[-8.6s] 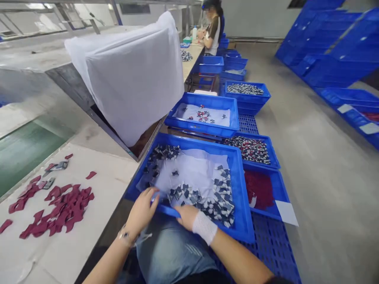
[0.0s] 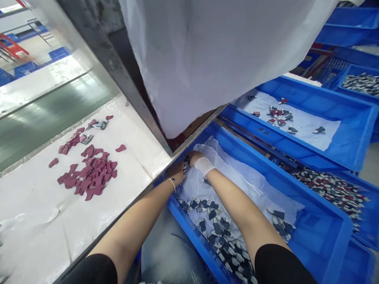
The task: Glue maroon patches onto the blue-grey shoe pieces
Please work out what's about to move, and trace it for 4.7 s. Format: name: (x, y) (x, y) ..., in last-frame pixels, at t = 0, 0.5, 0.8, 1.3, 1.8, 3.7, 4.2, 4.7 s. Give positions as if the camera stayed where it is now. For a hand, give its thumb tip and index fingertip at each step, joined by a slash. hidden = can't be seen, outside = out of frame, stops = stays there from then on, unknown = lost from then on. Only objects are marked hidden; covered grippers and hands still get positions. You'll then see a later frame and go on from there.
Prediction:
handful of blue-grey shoe pieces: (185, 166) (187, 164) (193, 168) (203, 217) outside hidden hidden hidden
handful of blue-grey shoe pieces: hidden hidden hidden hidden hidden hidden (209, 201) (210, 211)
left hand: (187, 171)/(185, 165) (187, 170)/(185, 166) (188, 170)/(186, 165) (182, 238)/(181, 224) unknown

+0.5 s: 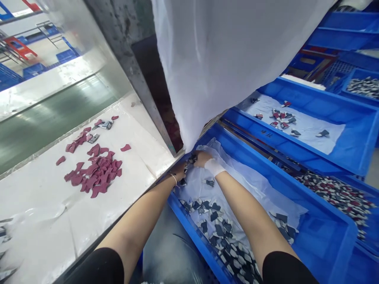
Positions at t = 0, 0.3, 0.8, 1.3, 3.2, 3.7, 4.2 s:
handful of blue-grey shoe pieces: (189, 164) (195, 168) (206, 216) outside hidden hidden hidden
handful of blue-grey shoe pieces: hidden hidden hidden hidden hidden (211, 201) (212, 212)
left hand: (189, 170)/(188, 167) (190, 170)/(188, 165) (185, 235)/(183, 222) unknown
right hand: (191, 160)/(192, 156) (200, 166)/(200, 164) (209, 212)/(210, 196) outside unknown

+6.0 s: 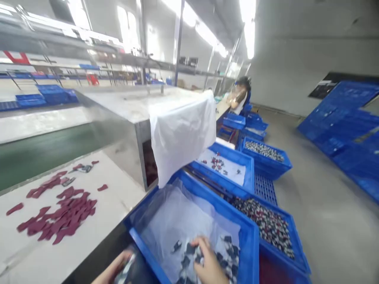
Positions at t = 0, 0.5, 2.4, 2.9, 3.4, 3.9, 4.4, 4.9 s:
clear plastic glue bottle: outside outside outside outside outside outside (14, 242) outside
handful of blue-grey shoe pieces: (160, 264) outside hidden hidden hidden hidden hidden hidden
right hand: (199, 261)/(190, 245) outside unknown

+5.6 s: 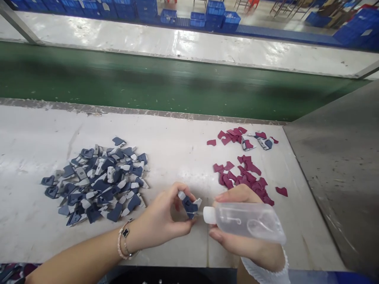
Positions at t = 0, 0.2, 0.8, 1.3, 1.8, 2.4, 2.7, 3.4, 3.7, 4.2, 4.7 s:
clear plastic glue bottle: (244, 221) (236, 216) (226, 220) (222, 220) (222, 217) (221, 219) (222, 219) (230, 222) (230, 217) stops
blue-grey shoe piece: (189, 204) (187, 198) (187, 202) (186, 202) (186, 201) (186, 201) (186, 201) (184, 197) stops
left hand: (193, 220)/(191, 199) (192, 213)/(190, 195) (194, 216)/(191, 196) (192, 216)/(190, 195) (191, 216)/(191, 195) (193, 216)/(191, 195) (193, 216)/(191, 195) (185, 210)/(185, 192) stops
right hand: (208, 227)/(218, 202) (211, 225)/(213, 198) (201, 215)/(213, 207) (197, 212)/(206, 206) (198, 210)/(208, 204) (199, 214)/(209, 207) (199, 213)/(208, 205) (204, 214)/(219, 213) (205, 211)/(219, 212) stops

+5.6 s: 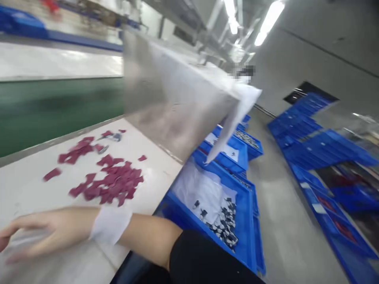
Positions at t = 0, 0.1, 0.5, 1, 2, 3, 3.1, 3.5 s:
maroon patch: hidden hidden hidden hidden (51, 274) outside outside outside

